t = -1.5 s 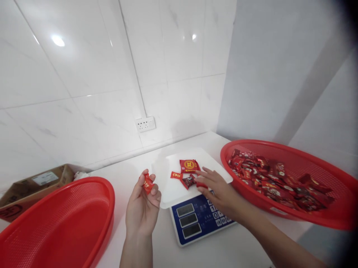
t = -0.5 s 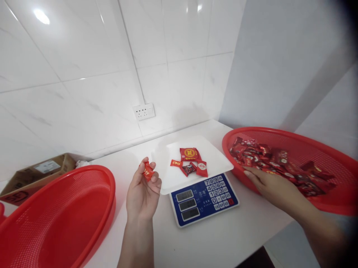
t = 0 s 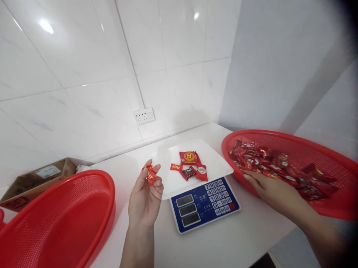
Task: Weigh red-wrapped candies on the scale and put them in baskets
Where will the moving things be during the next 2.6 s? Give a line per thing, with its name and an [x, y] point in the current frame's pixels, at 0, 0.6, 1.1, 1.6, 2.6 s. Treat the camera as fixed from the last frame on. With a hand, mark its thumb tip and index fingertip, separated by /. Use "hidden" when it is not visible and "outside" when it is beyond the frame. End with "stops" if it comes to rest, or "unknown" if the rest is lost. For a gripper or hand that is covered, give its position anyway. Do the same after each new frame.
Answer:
small orange-red candy: [151, 176] [218, 211] [276, 168] hidden hidden
bunch of assorted red candy packets: [190, 166] [190, 166] [190, 166] [193, 165] [195, 157]
left hand: [148, 170]/[150, 162] [229, 220]/[200, 176] [216, 196]/[204, 174] [192, 176]/[189, 170] [204, 163]/[195, 152]
right hand: [245, 175]/[243, 174] [222, 222]/[210, 214] [277, 175]/[271, 161] [246, 182]/[240, 170] [249, 182]/[240, 171]

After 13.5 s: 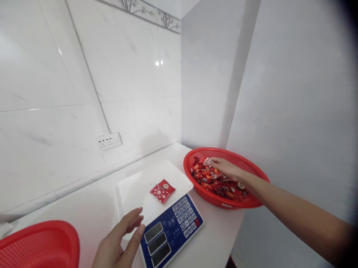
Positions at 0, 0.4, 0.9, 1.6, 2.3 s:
red candy with white label: [208, 162] [168, 180] [139, 195] stops
right hand: [205, 162]/[205, 164] [171, 178]/[169, 174] [171, 175]/[168, 173] [157, 198]/[160, 193] [159, 197]/[159, 193]

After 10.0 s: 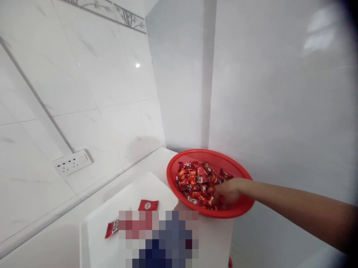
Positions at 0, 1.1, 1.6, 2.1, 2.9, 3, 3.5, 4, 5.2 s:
red candy with white label: [114, 227] [114, 227] [114, 227] [114, 227] [114, 227] [114, 227] [114, 227] [114, 227] [128, 210]
handful of dark red candies: hidden hidden hidden [183, 175] [138, 206] [135, 211] [139, 196] [153, 191] [202, 265]
dark red and brown candy: hidden hidden hidden hidden hidden hidden [120, 227] [112, 247] [121, 249]

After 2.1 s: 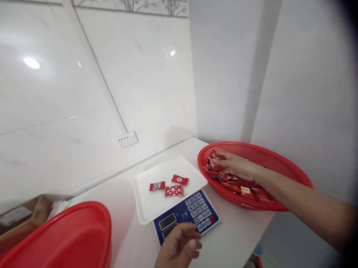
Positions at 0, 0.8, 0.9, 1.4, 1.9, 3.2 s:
red candy with white label: [157, 186] [157, 186] [157, 186] [157, 186] [157, 186] [164, 177]
handful of dark red candies: [215, 159] [174, 174] [172, 176] [175, 168] [185, 168] [225, 227]
dark red and brown candy: hidden hidden hidden [161, 183] [154, 196] [160, 199]
right hand: [210, 161]/[208, 158] [167, 173]/[169, 174] [165, 175]/[167, 176] [168, 169]/[170, 170] [181, 171]/[180, 171] [217, 232]/[218, 238]

